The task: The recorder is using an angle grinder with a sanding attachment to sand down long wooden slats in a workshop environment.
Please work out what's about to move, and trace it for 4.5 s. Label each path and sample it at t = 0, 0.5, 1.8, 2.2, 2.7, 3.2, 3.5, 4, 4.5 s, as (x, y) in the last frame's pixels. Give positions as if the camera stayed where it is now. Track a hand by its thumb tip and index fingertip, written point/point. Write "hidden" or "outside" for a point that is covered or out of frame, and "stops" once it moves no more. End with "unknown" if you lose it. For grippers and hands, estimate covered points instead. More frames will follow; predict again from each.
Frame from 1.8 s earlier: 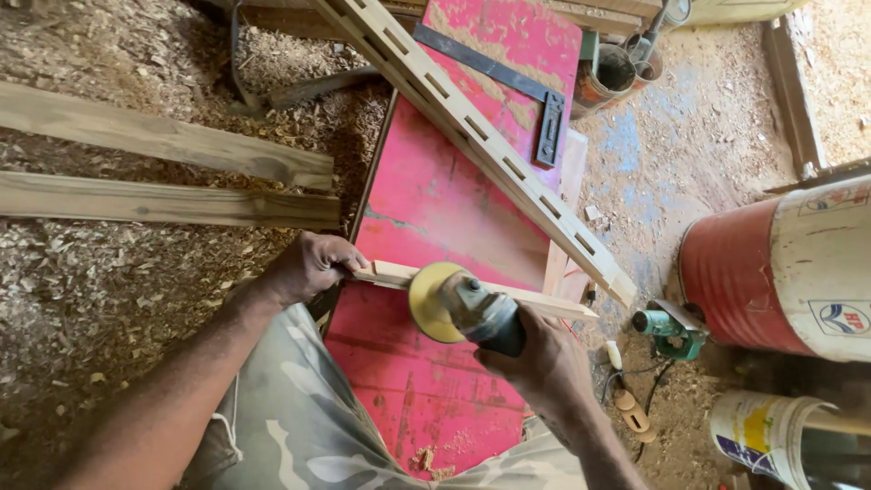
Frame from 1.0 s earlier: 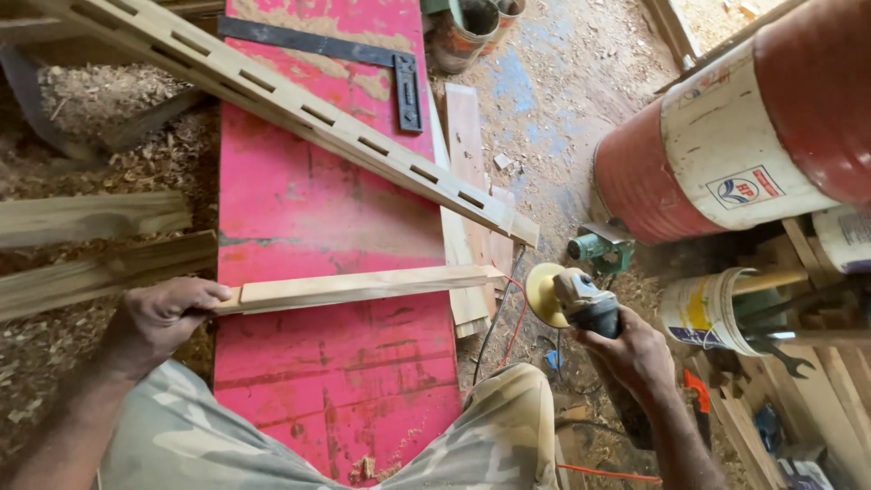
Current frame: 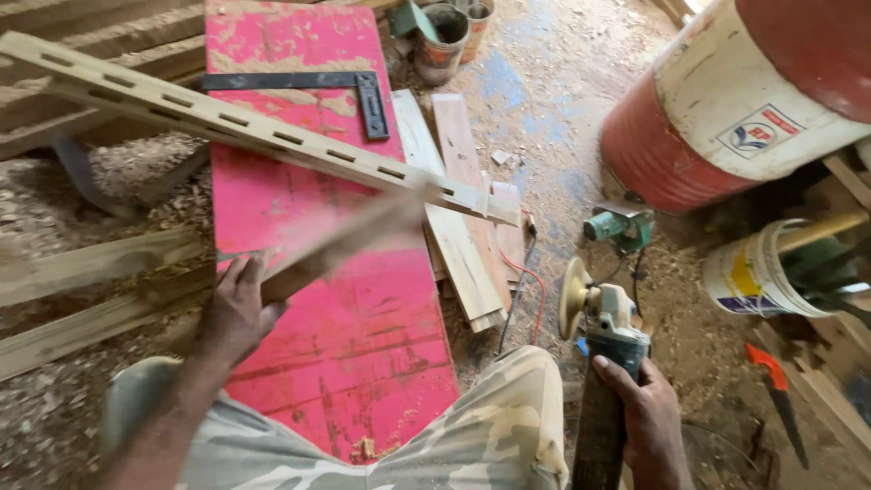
angle grinder with yellow sanding disc: (612, 354) (595, 333) (314, 296) (341, 293) (425, 291) (538, 303) (600, 328) (621, 339) (710, 483)
short plain wooden slat: (338, 245) (355, 282) (374, 286) (366, 286) (366, 282) (372, 290) (344, 298) (341, 263) (444, 306)
left hand: (288, 302)/(272, 252) (383, 342)/(377, 337) (246, 311)/(251, 267) (240, 311)/(246, 267) (242, 307)/(247, 264) (239, 311)/(248, 269) (212, 330)/(215, 290) (328, 310)/(309, 258) (460, 297)/(473, 305)
right hand: (605, 362)/(605, 356) (582, 353)/(590, 337) (310, 332)/(325, 271) (338, 326)/(353, 270) (415, 322)/(436, 270) (523, 328)/(548, 303) (581, 340)/(604, 333) (610, 343)/(616, 336) (716, 481)/(707, 473)

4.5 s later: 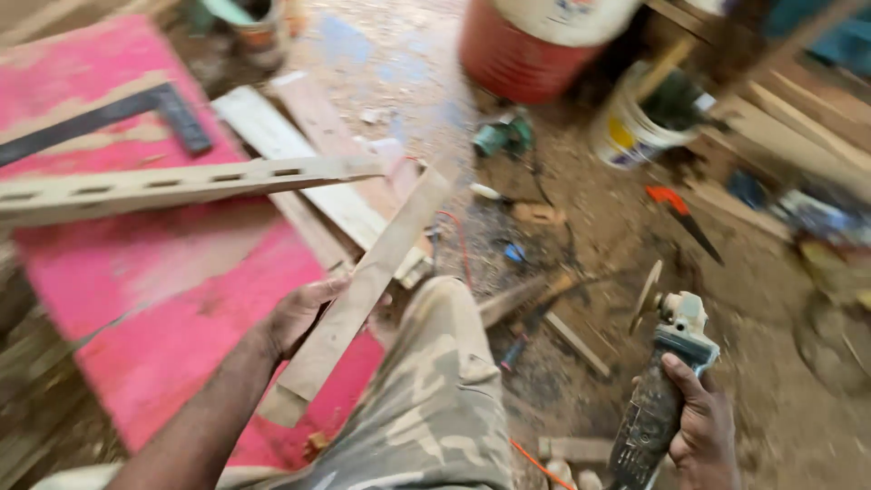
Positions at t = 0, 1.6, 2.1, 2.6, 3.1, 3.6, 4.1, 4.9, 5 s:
angle grinder with yellow sanding disc: (670, 367) hidden hidden (536, 242) (271, 353) (215, 376) (138, 403) (303, 337) (309, 334)
long slotted wooden slat: (95, 193) (174, 213) (246, 335) (254, 339) (261, 331) (211, 356) (193, 367) (221, 353) (224, 351)
left hand: (357, 284)/(382, 284) (255, 235)/(251, 201) (386, 308)/(370, 275) (66, 455)/(35, 404) (130, 421)/(110, 376) (124, 422)/(106, 376) (124, 424)/(111, 380) (127, 420)/(112, 375) (129, 419)/(113, 373)

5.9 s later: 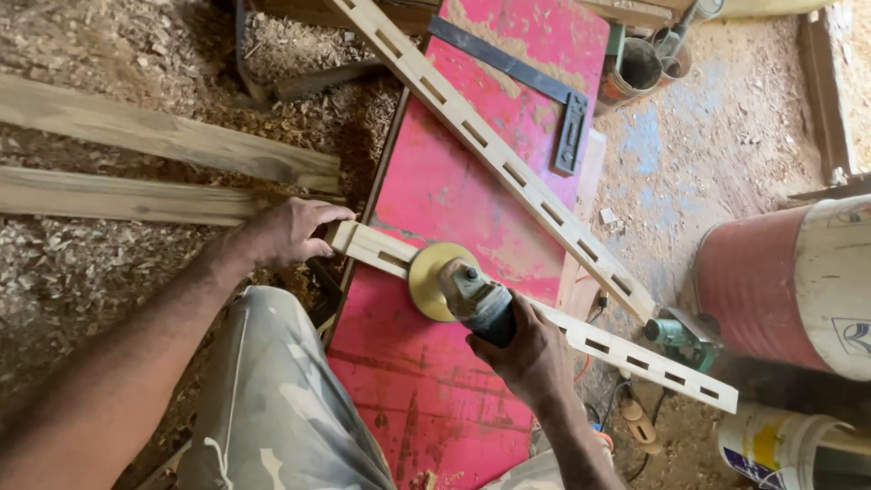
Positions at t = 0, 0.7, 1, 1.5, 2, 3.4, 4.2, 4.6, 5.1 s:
angle grinder with yellow sanding disc: (486, 308) (598, 371) (510, 337) (437, 312) (546, 369) (439, 294) (616, 380) (670, 425) (596, 363)
long slotted wooden slat: (538, 317) (533, 313) (542, 318) (537, 324) (538, 319) (482, 299) (454, 281) (392, 250) (398, 249)
left hand: (335, 257)/(353, 214) (328, 255)/(350, 212) (331, 256)/(354, 212) (330, 258)/(350, 216) (331, 253)/(354, 210) (302, 212)/(288, 189) (271, 199)/(257, 178) (217, 175)/(224, 166) (255, 176)/(253, 163)
right hand: (470, 342)/(505, 290) (572, 389)/(607, 367) (496, 367)/(537, 320) (427, 353)/(464, 290) (530, 402)/(570, 352) (434, 332)/(472, 282) (596, 400)/(625, 382) (645, 441)/(665, 436) (575, 389)/(607, 363)

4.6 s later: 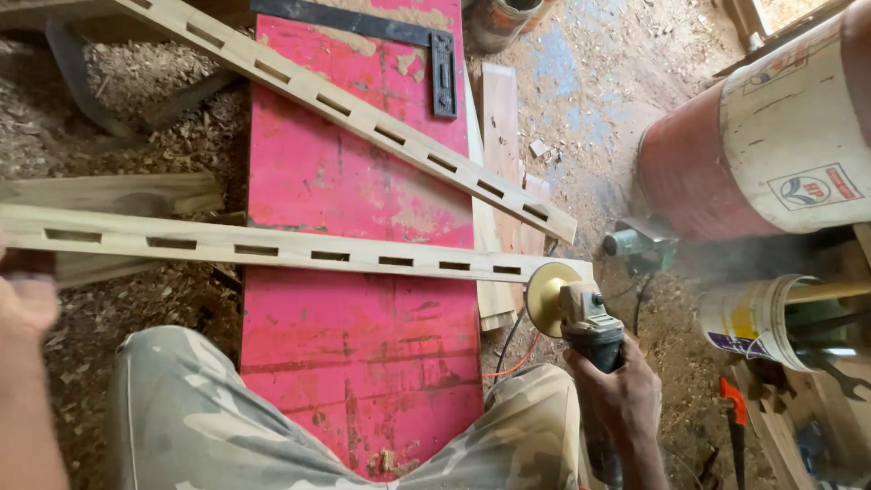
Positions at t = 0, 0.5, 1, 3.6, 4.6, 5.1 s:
angle grinder with yellow sanding disc: (593, 333) (502, 298) (336, 270) (516, 287) (520, 309) (553, 305)
left hand: (46, 234)/(61, 221) (86, 221)/(86, 209) (92, 228)/(83, 211) unknown
right hand: (571, 357)/(595, 345) (486, 330)/(515, 293) (332, 311)/(365, 249) (500, 316)/(531, 280) (508, 338)/(534, 296) (540, 332)/(566, 294)

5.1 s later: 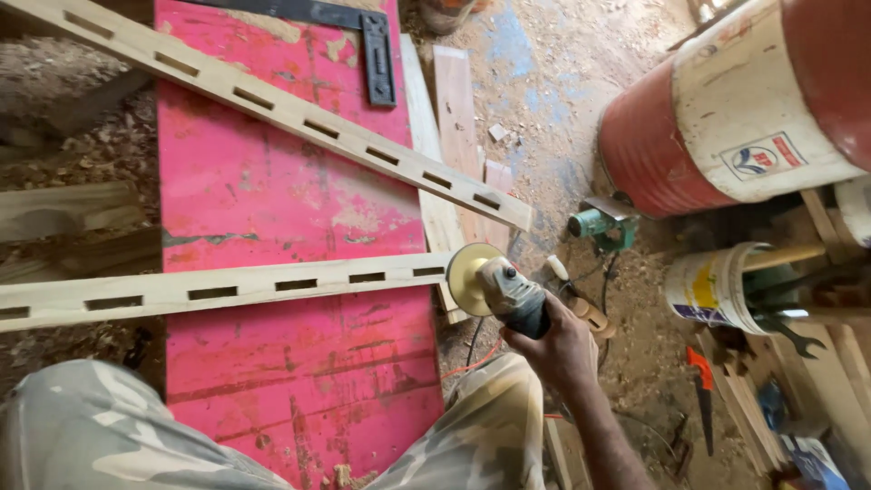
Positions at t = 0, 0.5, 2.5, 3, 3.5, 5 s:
angle grinder with yellow sanding disc: (520, 302) (433, 303) (546, 301) (601, 315) (489, 307) outside
long slotted wooden slat: hidden (187, 285) hidden hidden (231, 271) (232, 283)
right hand: (507, 332)/(533, 290) (423, 339)/(453, 280) (528, 332)/(555, 305) (581, 334)/(608, 320) (481, 343)/(508, 292) outside

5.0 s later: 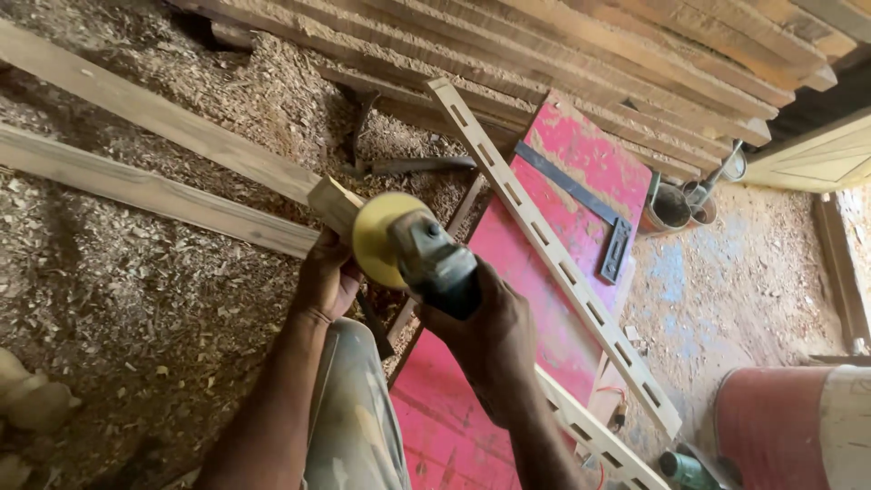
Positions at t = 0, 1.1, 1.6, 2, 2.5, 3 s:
angle grinder with yellow sanding disc: (441, 272) (647, 474) outside outside (610, 442) (440, 320)
long slotted wooden slat: (510, 354) (465, 324) (479, 334) (492, 344) (509, 357) (511, 371)
right hand: (420, 303)/(455, 268) outside/(648, 482) outside outside (583, 478)/(621, 433) (417, 369)/(461, 300)

